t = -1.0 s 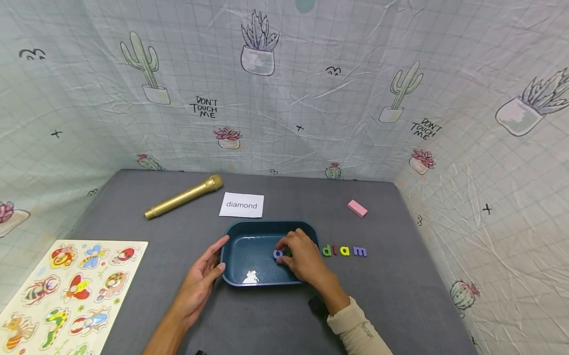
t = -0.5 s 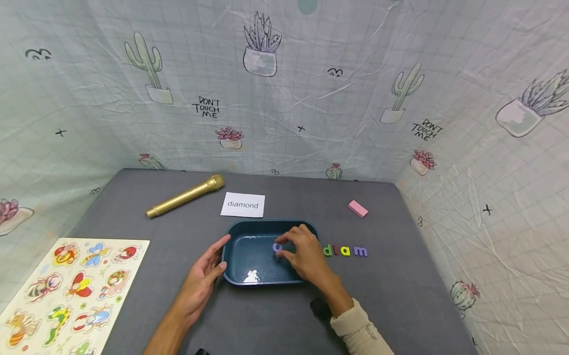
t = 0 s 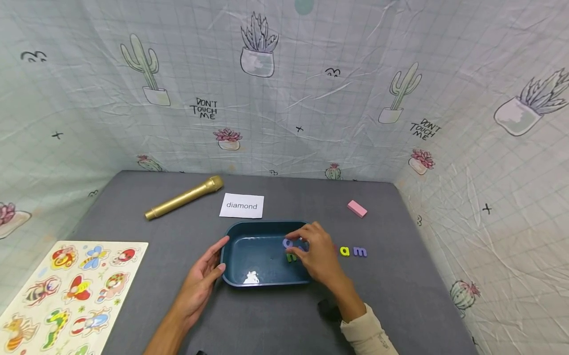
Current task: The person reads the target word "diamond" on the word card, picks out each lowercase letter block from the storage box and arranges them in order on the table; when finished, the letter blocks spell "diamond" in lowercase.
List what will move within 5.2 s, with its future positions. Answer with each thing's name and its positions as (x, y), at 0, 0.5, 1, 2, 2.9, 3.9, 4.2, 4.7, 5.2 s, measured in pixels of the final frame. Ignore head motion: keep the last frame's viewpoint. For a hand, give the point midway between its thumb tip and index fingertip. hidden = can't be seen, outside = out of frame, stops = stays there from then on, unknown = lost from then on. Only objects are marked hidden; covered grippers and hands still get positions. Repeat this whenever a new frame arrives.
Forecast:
purple letter o block: (287, 244) (308, 239) (330, 240) (366, 243) (374, 253) hidden hidden (371, 252) (371, 252)
right hand: (285, 246) (306, 241) (328, 242) (364, 244) (373, 255) (364, 242) (345, 239) (307, 248) (285, 257)

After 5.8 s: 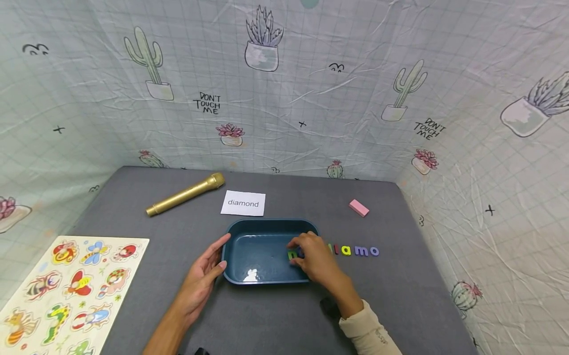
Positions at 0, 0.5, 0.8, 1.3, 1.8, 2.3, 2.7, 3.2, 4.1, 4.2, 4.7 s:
green letter n block: (292, 255) (291, 256) (290, 257) (288, 253) (292, 248) (305, 242) (321, 241) (340, 243) (368, 246) (372, 246) (384, 248)
right hand: (287, 256) (289, 258) (288, 259) (285, 255) (289, 252) (303, 246) (319, 244) (339, 246) (367, 249) (370, 249) (383, 251)

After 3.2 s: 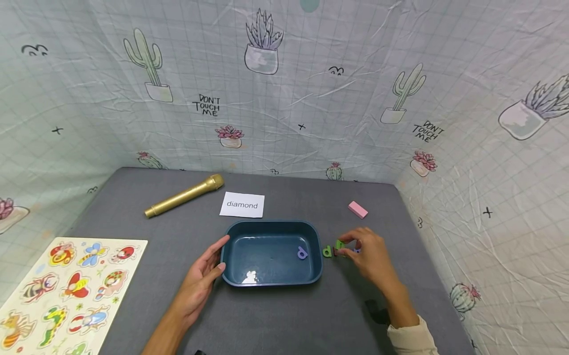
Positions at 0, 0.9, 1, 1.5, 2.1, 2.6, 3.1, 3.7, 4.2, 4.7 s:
green letter n block: (340, 245) (367, 248) (371, 248) (383, 250) stops
right hand: (338, 248) (366, 251) (369, 251) (382, 253) (386, 256) (384, 255) (381, 250) (349, 245) (319, 252) (301, 258)

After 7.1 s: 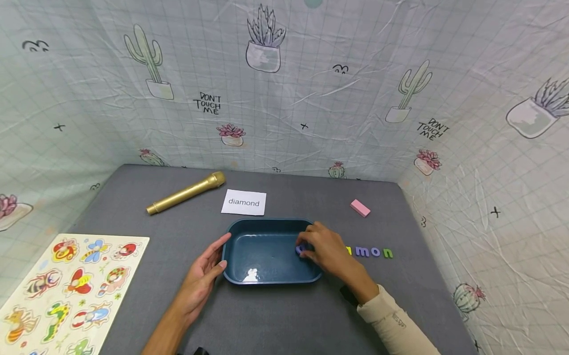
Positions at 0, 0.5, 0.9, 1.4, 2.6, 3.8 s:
purple letter d block: (300, 249) (306, 244) (315, 240) (333, 238) (380, 246) (404, 253)
right hand: (297, 252) (303, 247) (311, 242) (331, 241) (377, 248) (403, 256)

